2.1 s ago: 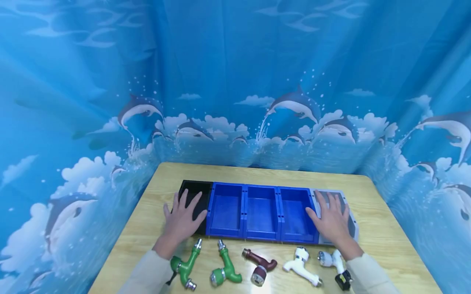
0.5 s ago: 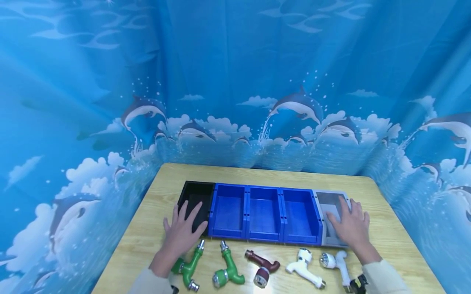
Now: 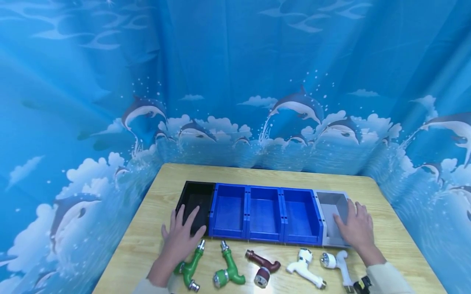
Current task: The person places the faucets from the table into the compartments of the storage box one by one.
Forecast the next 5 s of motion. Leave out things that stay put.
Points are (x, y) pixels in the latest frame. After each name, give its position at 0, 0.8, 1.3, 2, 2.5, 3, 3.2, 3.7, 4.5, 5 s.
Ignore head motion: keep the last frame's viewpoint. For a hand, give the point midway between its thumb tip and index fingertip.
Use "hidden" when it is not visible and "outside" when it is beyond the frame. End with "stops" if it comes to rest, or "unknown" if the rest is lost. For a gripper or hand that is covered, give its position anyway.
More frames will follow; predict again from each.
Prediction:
left hand: (201, 217) (200, 223) (199, 228) unknown
right hand: (343, 207) (352, 209) (355, 210) stops

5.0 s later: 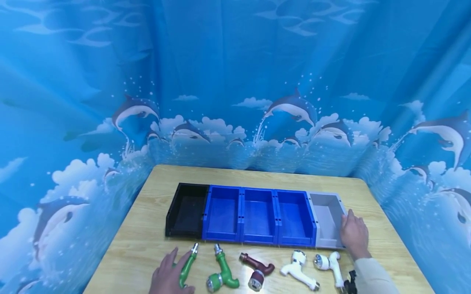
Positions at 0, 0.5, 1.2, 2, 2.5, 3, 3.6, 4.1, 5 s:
green faucet with chrome ends: (185, 269) (185, 269) (185, 269) (185, 269) (185, 269) (185, 269) (189, 253) (192, 252) (194, 253)

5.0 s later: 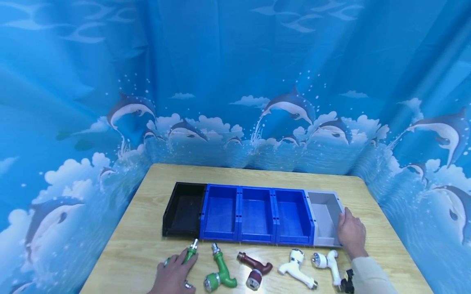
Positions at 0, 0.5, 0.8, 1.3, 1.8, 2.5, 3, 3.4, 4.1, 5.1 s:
green faucet with chrome ends: (188, 257) (185, 257) (185, 255) (188, 246) (191, 239) (199, 236) (193, 224) (191, 215) (184, 205) (185, 201)
left hand: (193, 273) (191, 274) (192, 272) (195, 262) (201, 247) (210, 242) (203, 225) (201, 212) (191, 200) (192, 200)

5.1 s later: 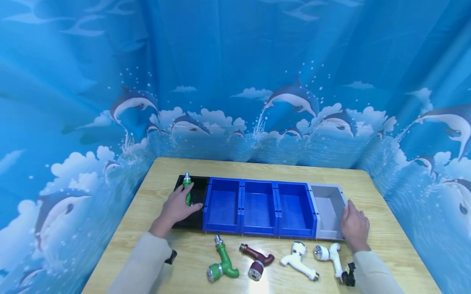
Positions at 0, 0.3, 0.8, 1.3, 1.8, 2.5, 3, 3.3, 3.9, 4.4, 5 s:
green faucet with chrome ends: (188, 194) (188, 195) (191, 194) (193, 194) (196, 193) (197, 192) (197, 193) (197, 194) (198, 194) stops
left hand: (195, 193) (197, 196) (199, 198) (200, 201) (200, 202) (200, 204) (200, 205) (200, 202) (200, 204) (200, 208) (199, 210)

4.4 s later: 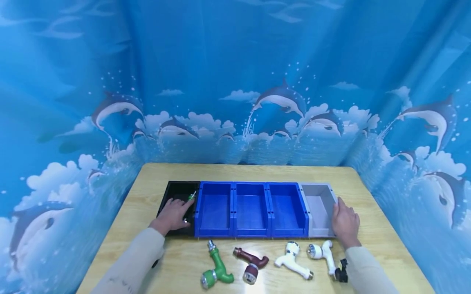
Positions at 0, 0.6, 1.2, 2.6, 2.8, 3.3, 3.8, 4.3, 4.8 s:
green faucet with chrome ends: (190, 200) (190, 202) (189, 204) (182, 212) stops
left hand: (191, 213) (191, 215) (190, 216) (188, 210) (188, 209) (192, 207) (195, 216) (204, 229) (213, 245)

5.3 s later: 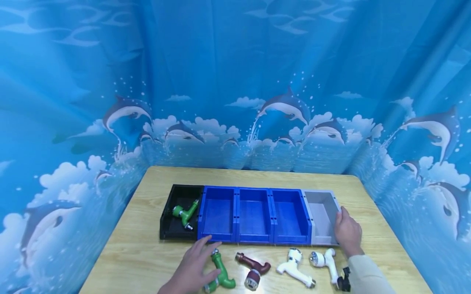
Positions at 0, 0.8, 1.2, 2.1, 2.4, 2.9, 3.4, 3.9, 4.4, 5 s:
left hand: (221, 256) (225, 270) (226, 275) (226, 284) (225, 282) (224, 282) (223, 286) (220, 285) (221, 284) (225, 287)

